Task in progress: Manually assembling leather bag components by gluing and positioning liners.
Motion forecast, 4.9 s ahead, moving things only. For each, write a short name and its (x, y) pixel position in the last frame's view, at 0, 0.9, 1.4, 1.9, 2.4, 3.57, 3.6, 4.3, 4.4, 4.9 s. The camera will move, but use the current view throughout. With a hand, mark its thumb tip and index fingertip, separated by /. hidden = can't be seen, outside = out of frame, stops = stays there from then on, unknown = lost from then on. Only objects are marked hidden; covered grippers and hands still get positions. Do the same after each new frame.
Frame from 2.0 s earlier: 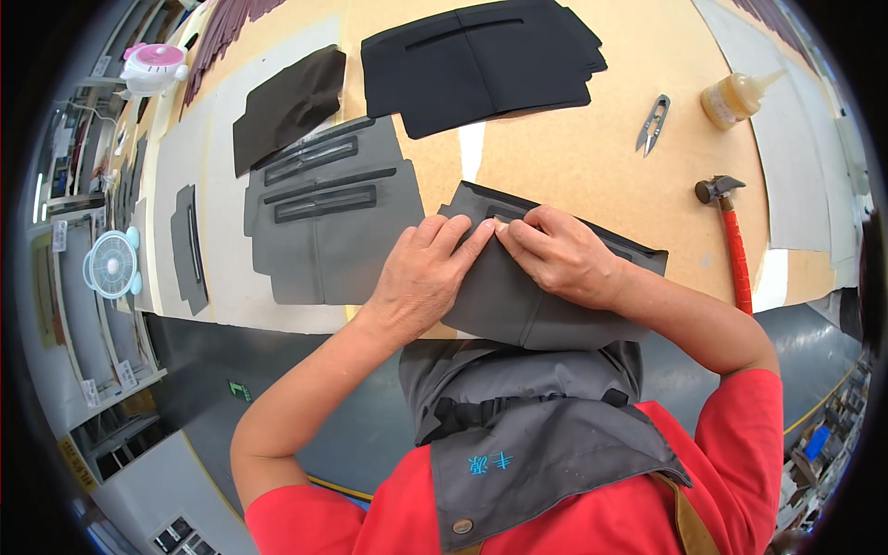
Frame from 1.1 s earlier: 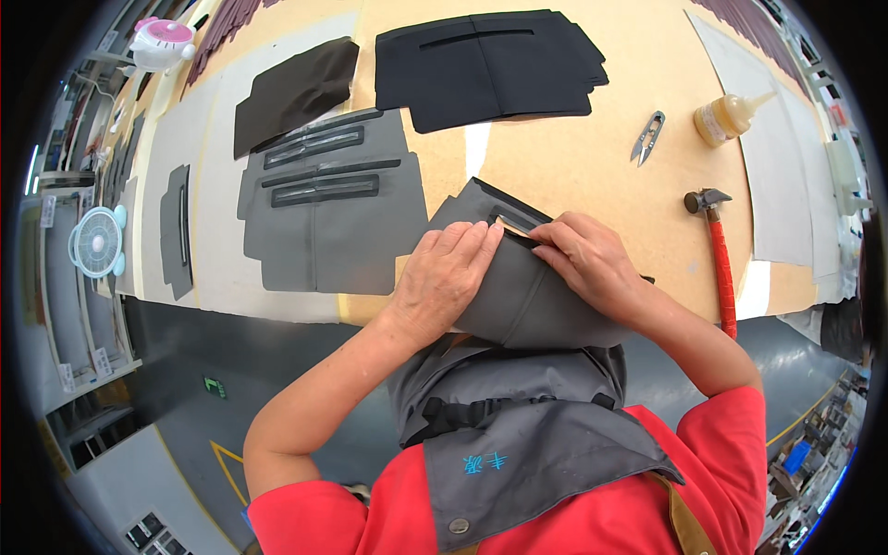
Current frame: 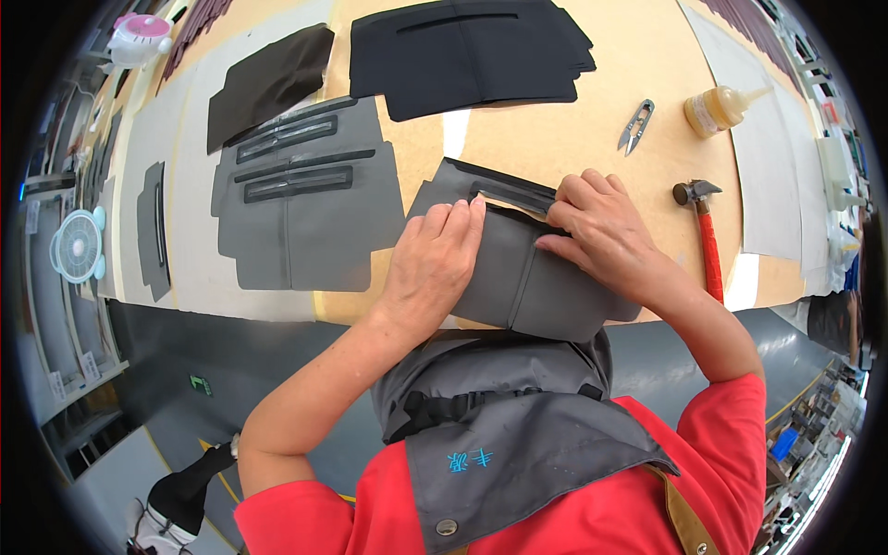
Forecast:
left hand: (457, 245)/(479, 200) (474, 255)/(497, 212) (473, 253)/(495, 213) (469, 255)/(492, 209) (469, 256)/(493, 210) (475, 267)/(506, 227) (476, 268)/(506, 228) (489, 278)/(521, 237) (490, 279)/(522, 239) (497, 289)/(526, 251)
right hand: (552, 240)/(563, 226) (538, 245)/(526, 216) (568, 273)/(572, 254) (543, 250)/(551, 233) (535, 242)/(543, 229) (543, 259)/(532, 237) (544, 259)/(535, 238) (557, 264)/(548, 244) (560, 268)/(547, 245) (566, 283)/(547, 249)

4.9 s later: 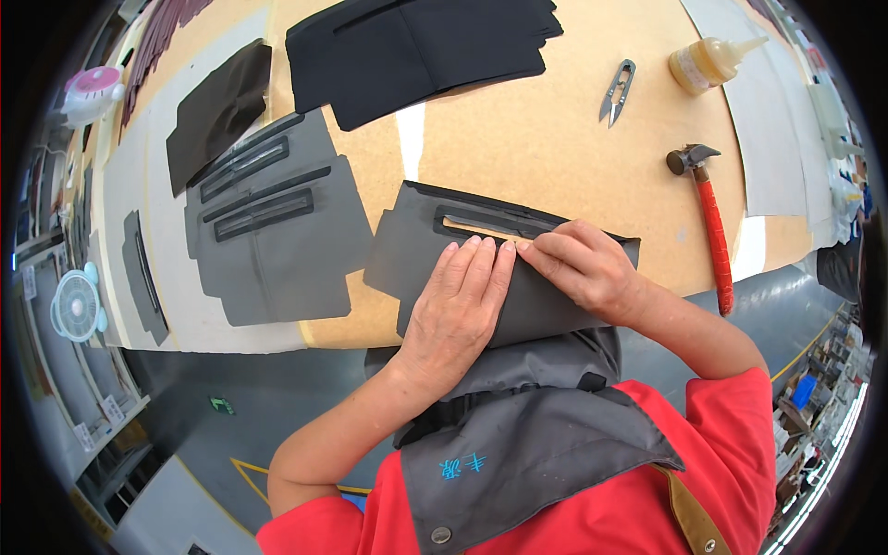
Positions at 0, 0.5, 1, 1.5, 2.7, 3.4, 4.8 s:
right hand: (557, 275)/(532, 243) (559, 276)/(533, 246) (558, 278)/(537, 253) (561, 281)/(538, 254) (563, 266)/(560, 253) (568, 262)/(563, 249) (570, 269)/(573, 262)

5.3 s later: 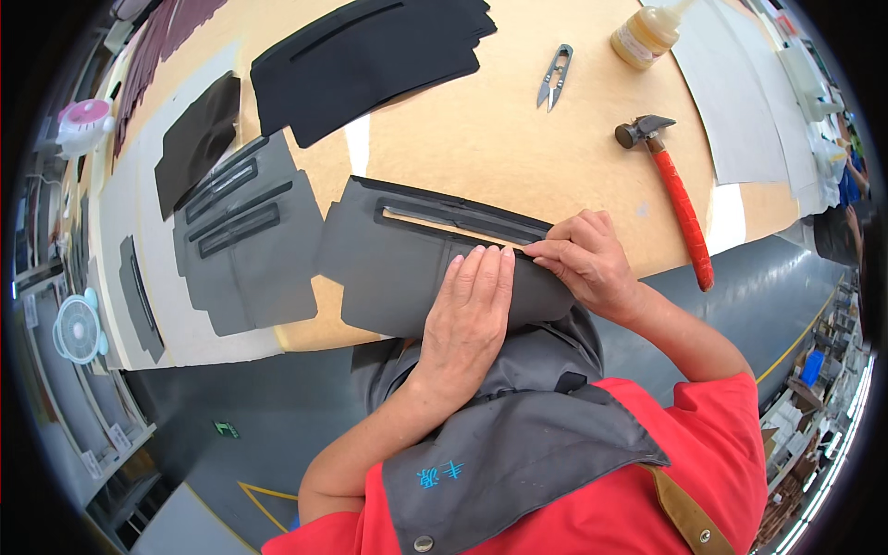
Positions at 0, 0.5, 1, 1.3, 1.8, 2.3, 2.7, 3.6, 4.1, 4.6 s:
gray fabric liner with zipper slot: (444, 261) (443, 263) (442, 263) (443, 264) (445, 264) (441, 268) (438, 270) (429, 243) (480, 200) (477, 211)
left hand: (491, 296)/(510, 251) (498, 302)/(512, 257) (497, 303)/(512, 258) (495, 308)/(516, 262) (496, 306)/(519, 262) (489, 309)/(519, 265) (480, 310)/(518, 269) (399, 262)/(410, 237) (420, 192)/(453, 170) (409, 296)/(405, 263)
right hand: (541, 262)/(535, 250) (554, 274)/(536, 260) (567, 283)/(538, 264) (566, 282)/(540, 265) (560, 278)/(543, 262) (561, 277)/(542, 257) (564, 281)/(540, 258) (650, 490)/(629, 497) (523, 239)/(521, 224) (437, 254)/(442, 244)

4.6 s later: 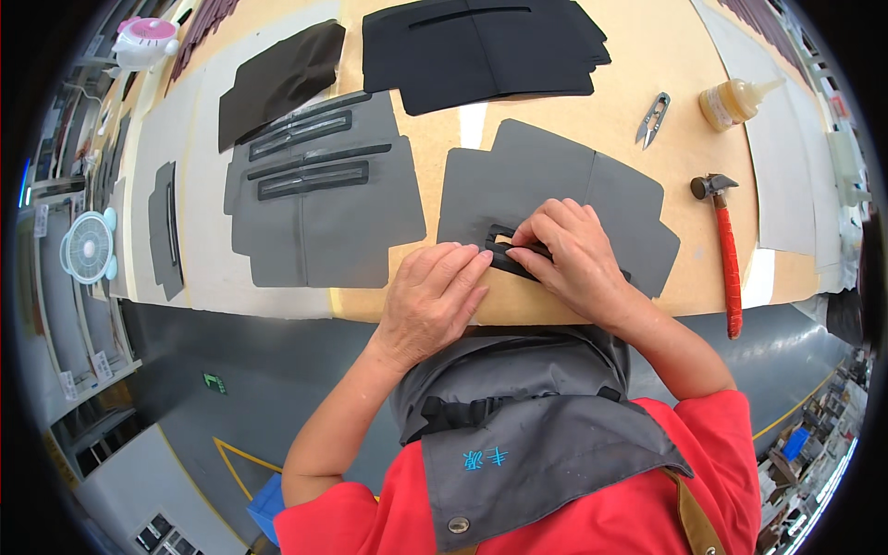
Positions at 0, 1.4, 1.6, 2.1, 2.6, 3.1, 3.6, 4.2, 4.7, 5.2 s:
left hand: (480, 288)/(487, 254) (453, 285)/(491, 253) (446, 289)/(488, 256) (441, 290)/(485, 257) (440, 292)/(486, 256) (450, 285)/(488, 250) (467, 290)/(498, 251) (477, 292)/(504, 245) (485, 290)/(511, 248) (489, 293)/(519, 252)
right hand: (519, 253)/(527, 245) (531, 280)/(513, 250) (532, 281)/(513, 251) (530, 282)/(512, 253) (529, 282)/(513, 253) (528, 280)/(509, 254) (535, 276)/(519, 254) (547, 268)/(527, 244) (551, 274)/(532, 252) (554, 275)/(550, 257)

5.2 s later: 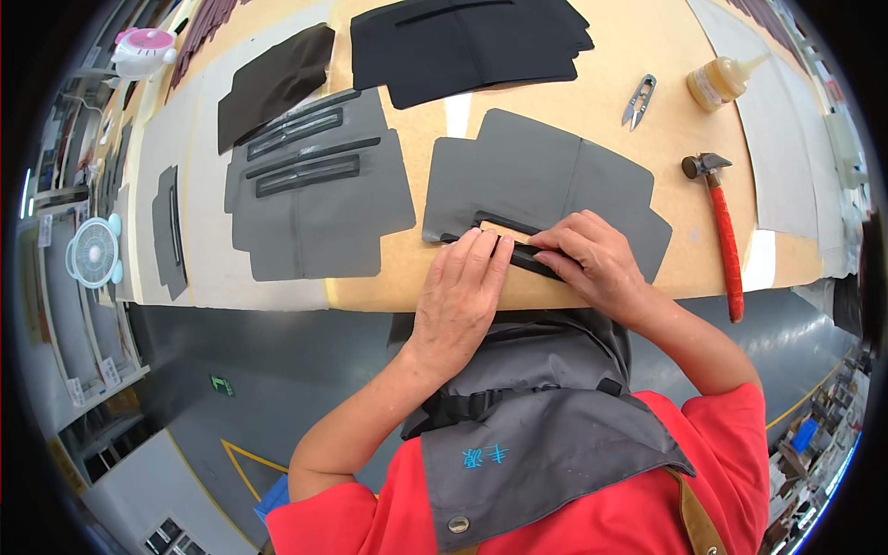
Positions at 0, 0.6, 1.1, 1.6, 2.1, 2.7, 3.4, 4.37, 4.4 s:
left hand: (481, 280)/(509, 237) (493, 286)/(518, 246) (499, 291)/(523, 250) (501, 296)/(531, 257) (510, 304)/(535, 263) (512, 306)/(539, 265) (506, 299)/(538, 258) (523, 299)/(548, 258) (523, 299)/(548, 258)
right hand: (545, 259)/(540, 241) (559, 267)/(546, 244) (559, 269)/(556, 252) (571, 286)/(555, 262) (573, 281)/(558, 264) (576, 289)/(558, 268) (577, 283)/(559, 255) (590, 282)/(569, 262) (589, 282)/(568, 265)

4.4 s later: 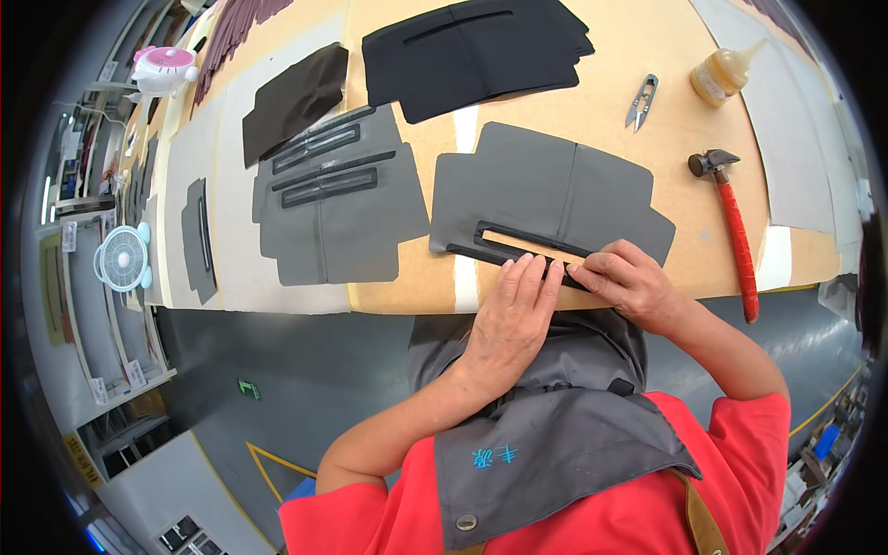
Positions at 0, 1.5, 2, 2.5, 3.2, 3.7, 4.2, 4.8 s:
gray fabric liner with zipper slot: (559, 211) (562, 215) (561, 214) (560, 215) (562, 216) (562, 218) (559, 213) (570, 195)
hammer with red handle: (737, 229) (737, 229) (737, 229) (737, 229) (737, 229) (737, 229) (737, 229) (713, 275)
left hand: (536, 302)/(559, 262) (552, 311)/(575, 273) (559, 314)/(580, 275) (559, 314)/(589, 280) (560, 318)/(598, 286) (563, 320)/(594, 286) (559, 318)/(595, 280) (501, 291)/(502, 253)
right hand: (601, 285)/(579, 268) (598, 289)/(598, 277) (603, 287)/(604, 280) (611, 289)/(614, 280) (619, 298)/(616, 282) (629, 305)/(611, 293) (685, 243)/(699, 219) (699, 294)/(718, 252)

